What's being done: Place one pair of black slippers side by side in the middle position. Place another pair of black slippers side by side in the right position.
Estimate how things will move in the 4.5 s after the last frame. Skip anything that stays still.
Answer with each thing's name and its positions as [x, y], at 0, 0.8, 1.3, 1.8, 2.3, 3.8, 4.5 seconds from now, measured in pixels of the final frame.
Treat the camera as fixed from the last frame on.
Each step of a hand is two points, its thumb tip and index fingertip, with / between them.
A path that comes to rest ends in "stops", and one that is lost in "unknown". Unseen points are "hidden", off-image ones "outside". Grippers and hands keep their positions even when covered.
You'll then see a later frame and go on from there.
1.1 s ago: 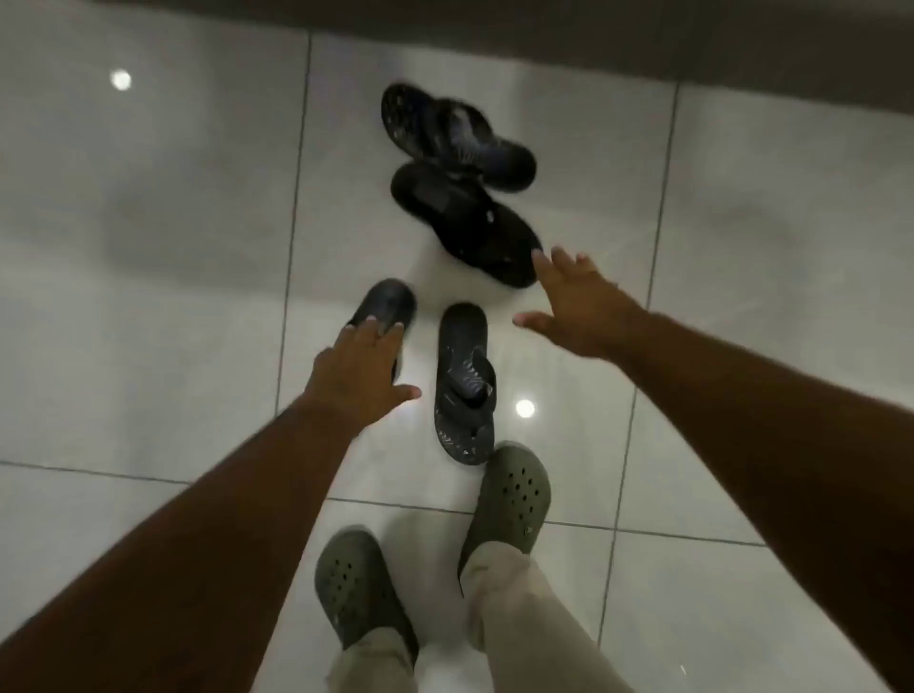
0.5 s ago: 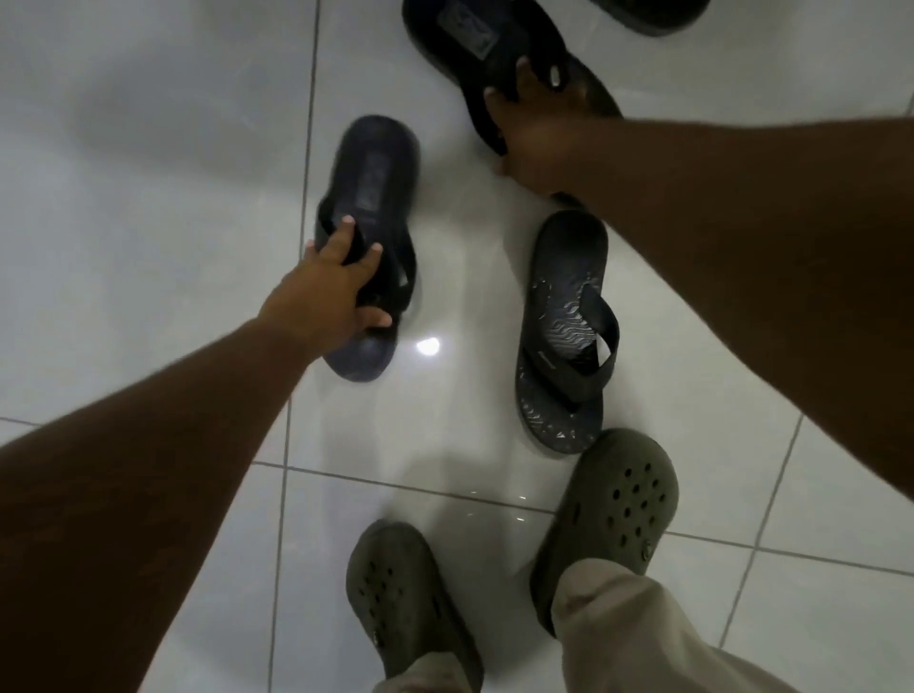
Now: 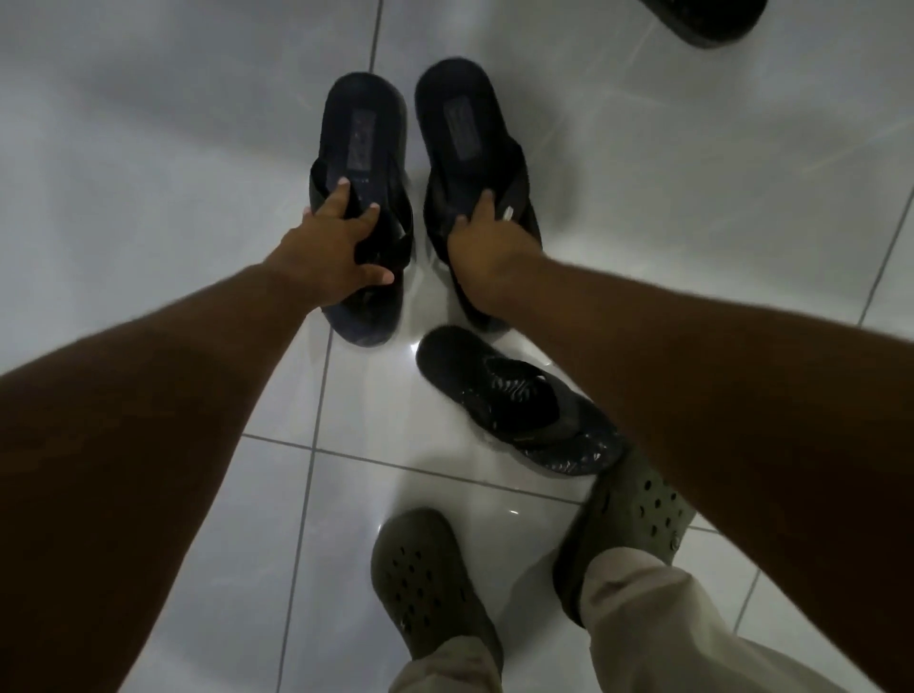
black slipper with rectangular insole label: [361, 209] [384, 270] stops
black slipper with rectangular insole label: [476, 193] [497, 265] stops
black flip-flop with white patterned insole: [518, 403] [518, 403] [583, 385] [750, 277] [753, 275] [818, 196] [834, 255]
black flip-flop with white patterned insole: [704, 17] [704, 17] outside outside [648, 89] [733, 277] [709, 246]
left hand: [389, 276]/[375, 204] [445, 375]/[425, 287] [551, 400]/[548, 354] outside [644, 196]/[657, 127] [721, 316]/[710, 251] [698, 303]/[716, 211]
right hand: [477, 257]/[465, 209] [548, 360]/[562, 308] [608, 390]/[614, 321] [780, 239]/[796, 165] [785, 245]/[796, 172] [781, 234]/[790, 232] [789, 299]/[803, 264]

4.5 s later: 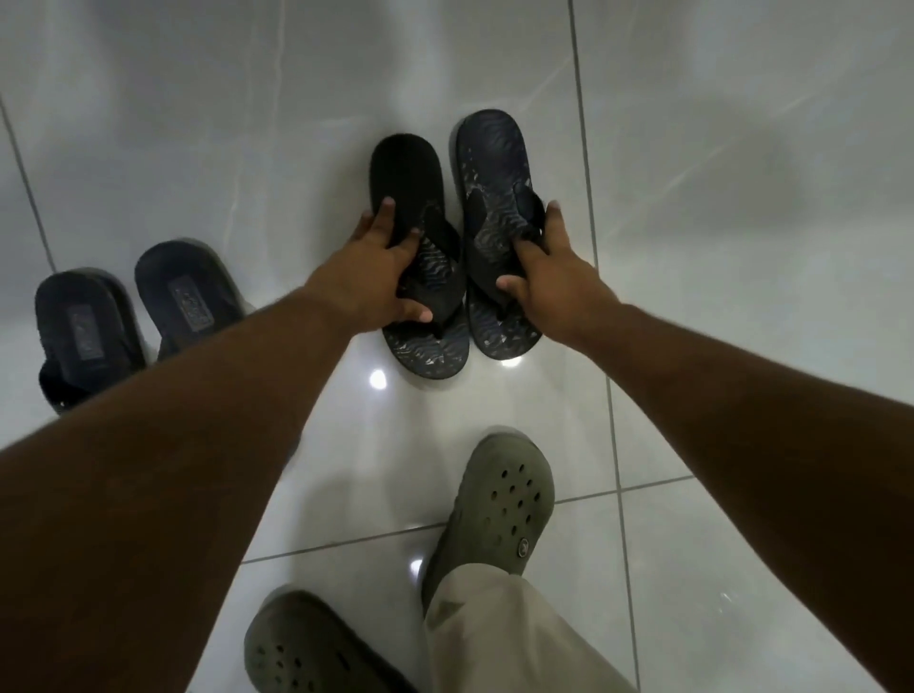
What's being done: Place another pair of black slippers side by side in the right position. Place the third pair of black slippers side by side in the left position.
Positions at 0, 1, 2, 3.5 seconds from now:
black slipper with rectangular insole label: [94, 360] outside outside hidden
black slipper with rectangular insole label: [203, 314] [187, 344] outside hidden
black flip-flop with white patterned insole: [500, 234] [251, 347] [251, 347] [792, 228]
black flip-flop with white patterned insole: [420, 257] [381, 278] [381, 278] [653, 270]
left hand: [428, 313]/[416, 222] [89, 446]/[57, 346] outside [698, 318]/[682, 267]
right hand: [502, 280]/[514, 239] [179, 423]/[172, 340] outside [732, 296]/[733, 241]

